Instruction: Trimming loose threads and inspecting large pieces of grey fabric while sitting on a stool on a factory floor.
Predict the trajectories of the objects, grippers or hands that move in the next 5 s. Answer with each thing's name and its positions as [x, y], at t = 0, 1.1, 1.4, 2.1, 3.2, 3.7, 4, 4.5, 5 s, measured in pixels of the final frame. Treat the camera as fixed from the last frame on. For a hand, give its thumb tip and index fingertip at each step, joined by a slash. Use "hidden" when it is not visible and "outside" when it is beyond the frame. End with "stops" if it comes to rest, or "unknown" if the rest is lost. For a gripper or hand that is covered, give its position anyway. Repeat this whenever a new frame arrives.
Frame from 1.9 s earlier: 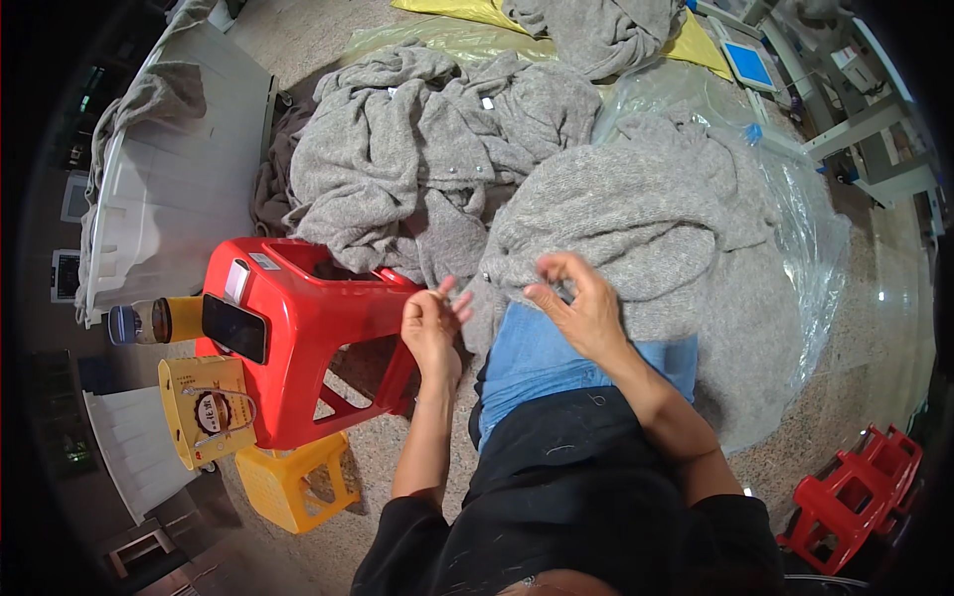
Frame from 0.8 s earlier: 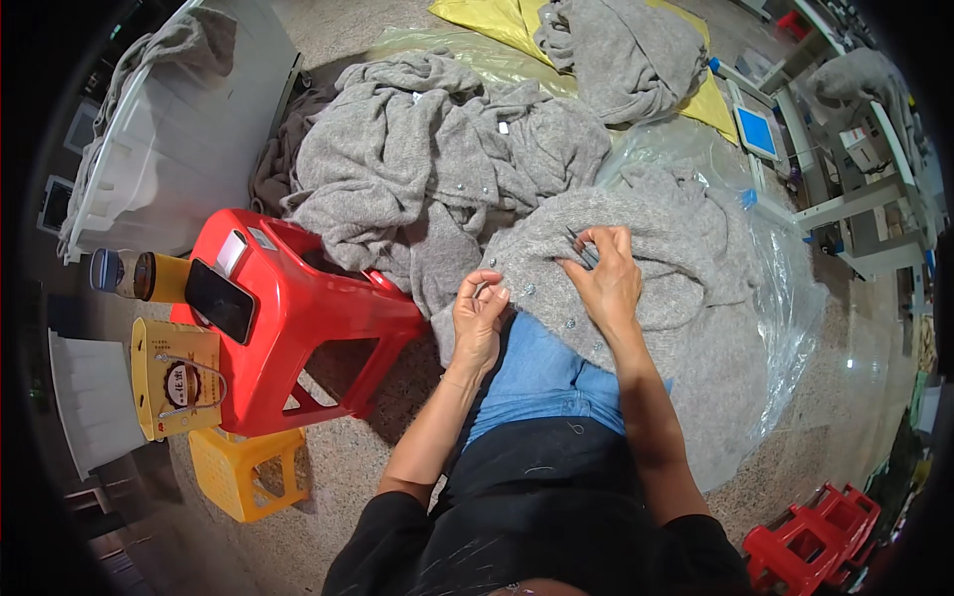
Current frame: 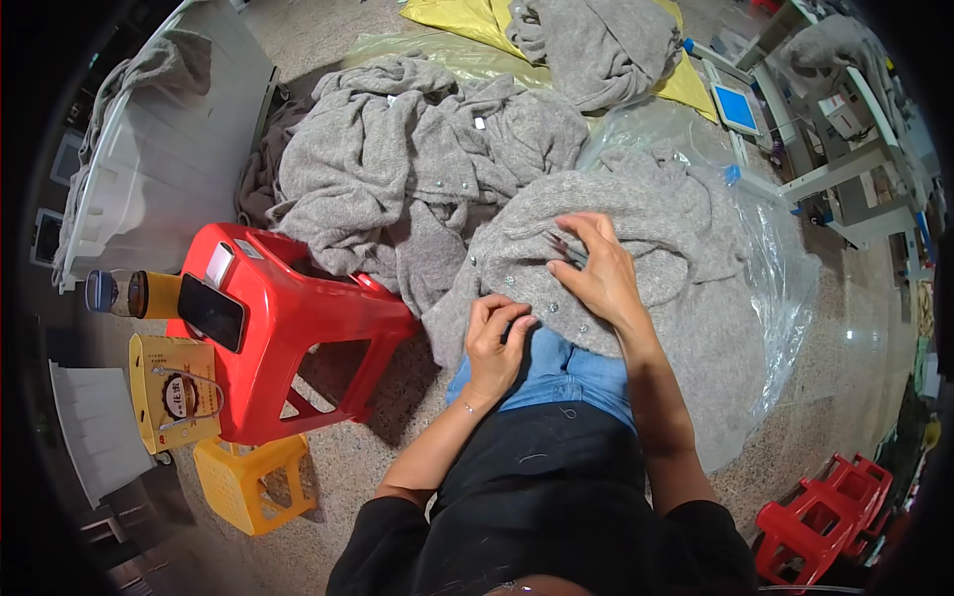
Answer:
small metal thread snips: [566, 249] [558, 325] [563, 328] [630, 334] [602, 229] hidden hidden hidden hidden
grey knit cardigan: [596, 253] [604, 263] [604, 264] [620, 267] [639, 250] [757, 188] [828, 203] [700, 276] [681, 201]
left hand: [528, 316]/[522, 309] [539, 326]/[541, 324] [540, 327]/[541, 325] [550, 341]/[551, 330] [520, 235]/[510, 195] [539, 124]/[555, 90] [767, 34]/[796, 29] [636, 239]/[646, 231] [399, 197]/[403, 179]
right hand: [560, 268]/[570, 230] [565, 328]/[554, 352] [569, 327]/[559, 351] [618, 322]/[619, 318] [581, 241]/[588, 228] unknown

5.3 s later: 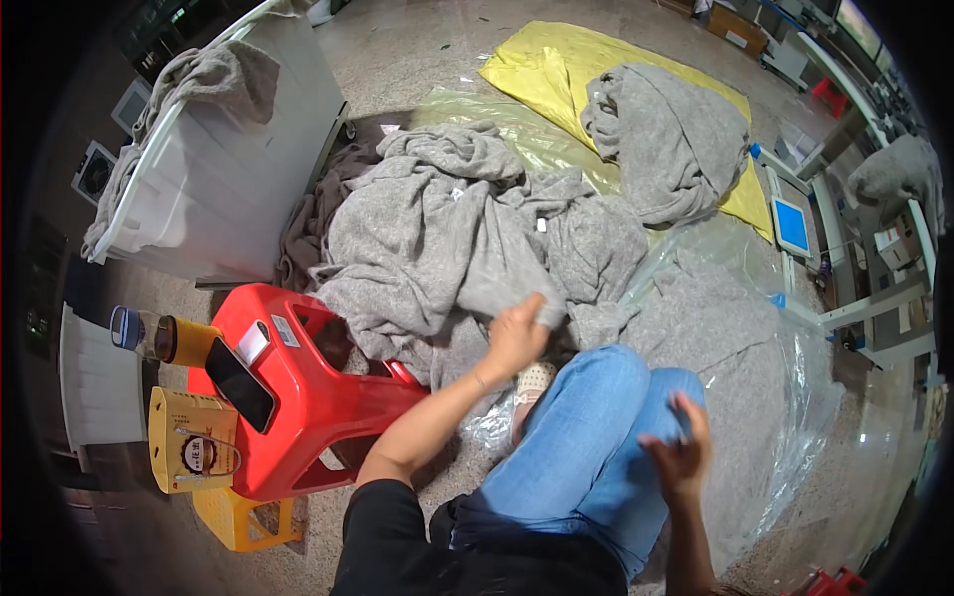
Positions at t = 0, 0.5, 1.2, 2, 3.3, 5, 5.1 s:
small metal thread snips: [683, 435] hidden hidden [646, 515] [584, 455] [655, 456] [658, 454]
grey knit cardigan: [455, 268] [570, 431] [779, 526] [668, 473] [667, 444] [664, 427] [664, 427]
left hand: [538, 319]/[539, 308] [678, 372]/[704, 356] [612, 342]/[656, 361] [566, 414]/[569, 405] [567, 430]/[569, 430] [566, 389]/[560, 379] [580, 400]/[568, 378]
right hand: [644, 439]/[679, 399] [684, 299]/[672, 282] [757, 547]/[769, 524] [634, 508]/[641, 498] [600, 449]/[571, 464] [649, 447]/[658, 437] [657, 444]/[669, 433]

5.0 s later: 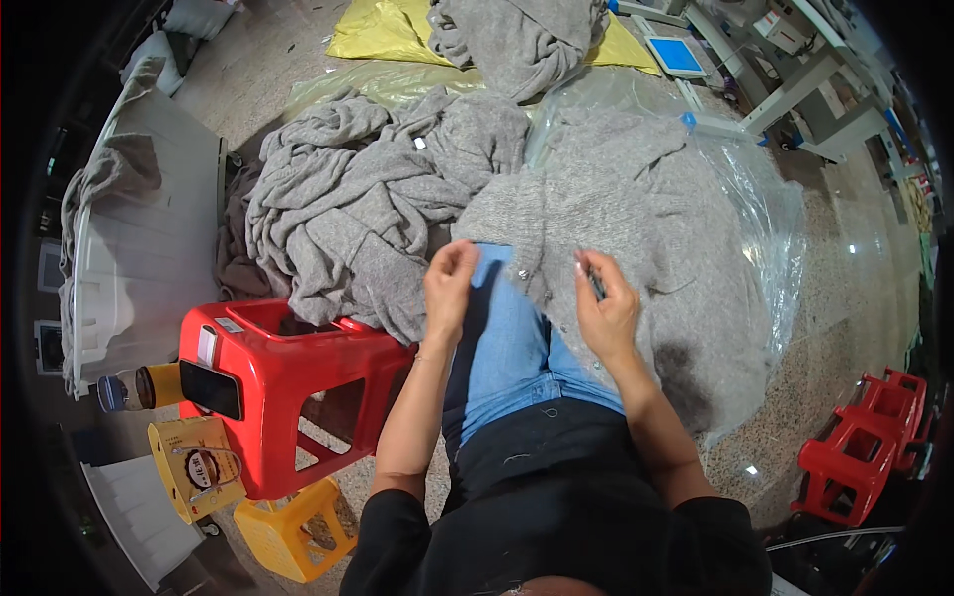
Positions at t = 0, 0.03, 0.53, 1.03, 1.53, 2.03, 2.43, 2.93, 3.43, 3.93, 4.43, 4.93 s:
small metal thread snips: [595, 279] [597, 276] [670, 261] [570, 198] [536, 291] [566, 334] [538, 326] [475, 301] [478, 305] [511, 288] [534, 295] [541, 294]
grey knit cardigan: [589, 246] [589, 246] [557, 251] [529, 231] [551, 231] [545, 243] [548, 243] [535, 242] [535, 240] [539, 237] [549, 244] [555, 245]
left hand: [477, 253]/[471, 249] [496, 258]/[478, 245] [429, 229]/[428, 234] [422, 255]/[427, 255] [463, 277]/[472, 274] [461, 296]/[463, 288] [465, 294]/[466, 293] [446, 303]/[452, 302] [443, 310]/[448, 310] [413, 318]/[419, 318] [482, 306]/[480, 297] [499, 326]/[484, 280]
right hand: [583, 272]/[588, 259] [590, 265]/[596, 250] [638, 264]/[639, 255] [566, 207]/[569, 178] [546, 288]/[543, 270] [558, 347]/[560, 322] [519, 329]/[526, 311] [482, 292]/[488, 320] [484, 292]/[489, 323] [513, 275]/[504, 306] [520, 295]/[531, 294] [525, 295]/[539, 308]

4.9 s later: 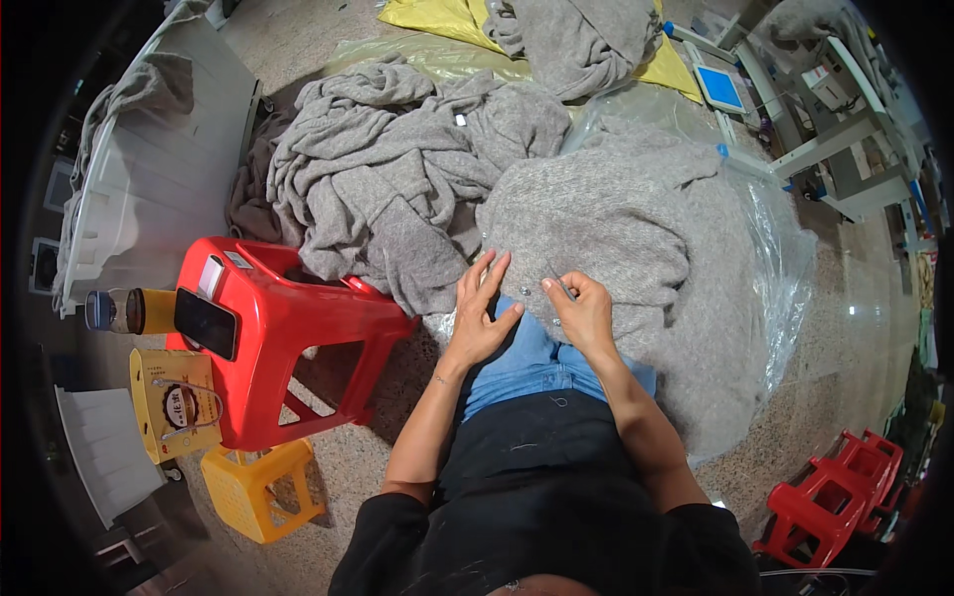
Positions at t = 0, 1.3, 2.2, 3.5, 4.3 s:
small metal thread snips: [563, 285] [585, 299] [604, 314] [654, 341] [859, 367]
grey knit cardigan: [589, 238] [585, 239] [584, 240] [591, 252] [659, 236]
left hand: [518, 308]/[512, 260] [544, 329]/[542, 320] [540, 329]/[543, 329] [494, 341]/[491, 347] [507, 226]/[509, 188]
right hand: [548, 283]/[559, 298] [569, 311]/[567, 307] [588, 305]/[584, 308] [643, 337]/[657, 334] [817, 340]/[817, 314]

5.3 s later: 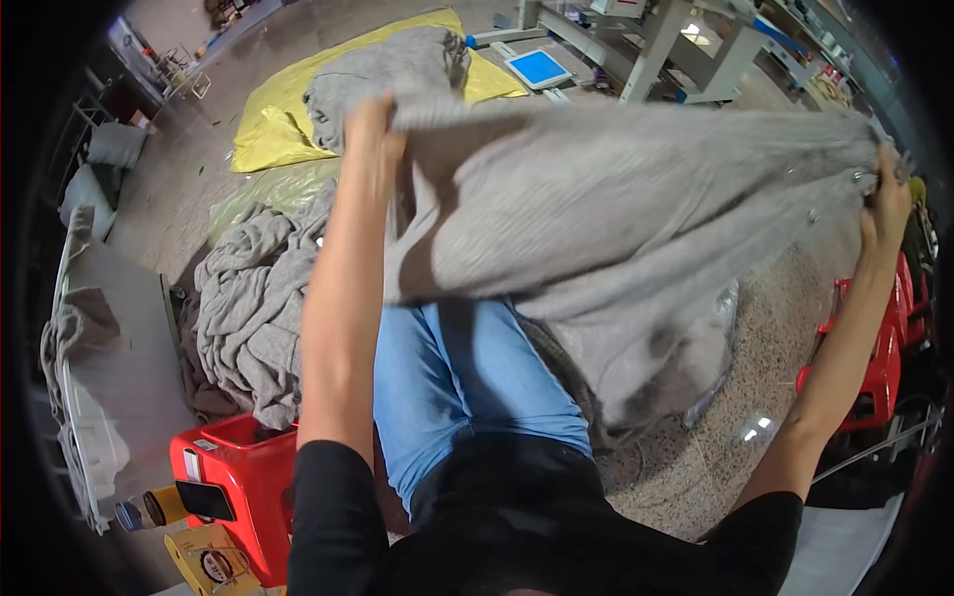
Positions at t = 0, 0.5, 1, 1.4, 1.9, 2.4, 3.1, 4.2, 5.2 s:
small metal thread snips: [872, 182] [773, 274] [666, 344] [601, 304] [591, 292] [523, 318] [404, 360] hidden [453, 399]
grey knit cardigan: [611, 201] [569, 231] [563, 351] stops
grey knit cardigan: hidden hidden [273, 360] [288, 365] [290, 368] [292, 355] [299, 347] [399, 159] [452, 303]
left hand: [383, 94]/[387, 89] [449, 188]/[430, 160] [317, 304]/[298, 312] [326, 378]/[324, 369] [320, 383]/[316, 380] [243, 361]/[220, 366] [400, 389]/[386, 366] [177, 175]/[192, 128] [387, 388]/[382, 382]
right hand: [884, 157]/[881, 154] [774, 403]/[774, 397] [652, 362]/[656, 348] [578, 317]/[581, 314] [568, 307]/[571, 308] [572, 309]/[572, 310] [386, 381]/[390, 343] [761, 146]/[753, 120] [432, 400]/[435, 396]

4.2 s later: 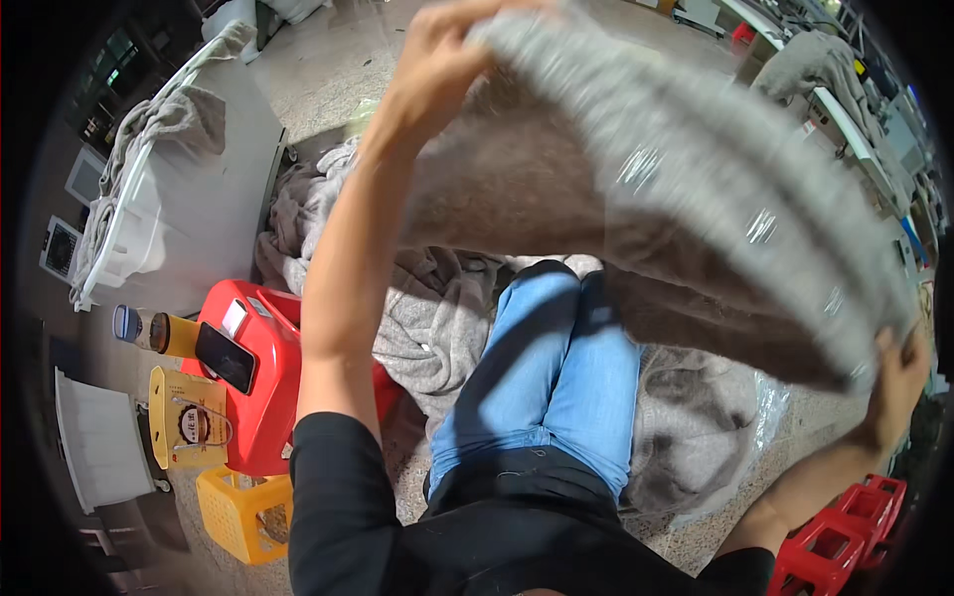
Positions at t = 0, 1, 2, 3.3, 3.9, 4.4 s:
small metal thread snips: hidden [557, 398] [498, 361] [535, 365] [553, 379] [530, 385]
grey knit cardigan: [671, 194] [592, 319] [578, 323] stops
left hand: [520, 58]/[554, 34] [487, 355]/[487, 348] [482, 361]/[485, 364] [447, 355]/[453, 357] [513, 371]/[514, 366] [514, 385]/[516, 385]
right hand: [875, 336]/[878, 315] [540, 390]/[540, 387] [506, 355]/[504, 385] [541, 345]/[525, 375] [564, 363]/[539, 387] [535, 382]/[527, 412]

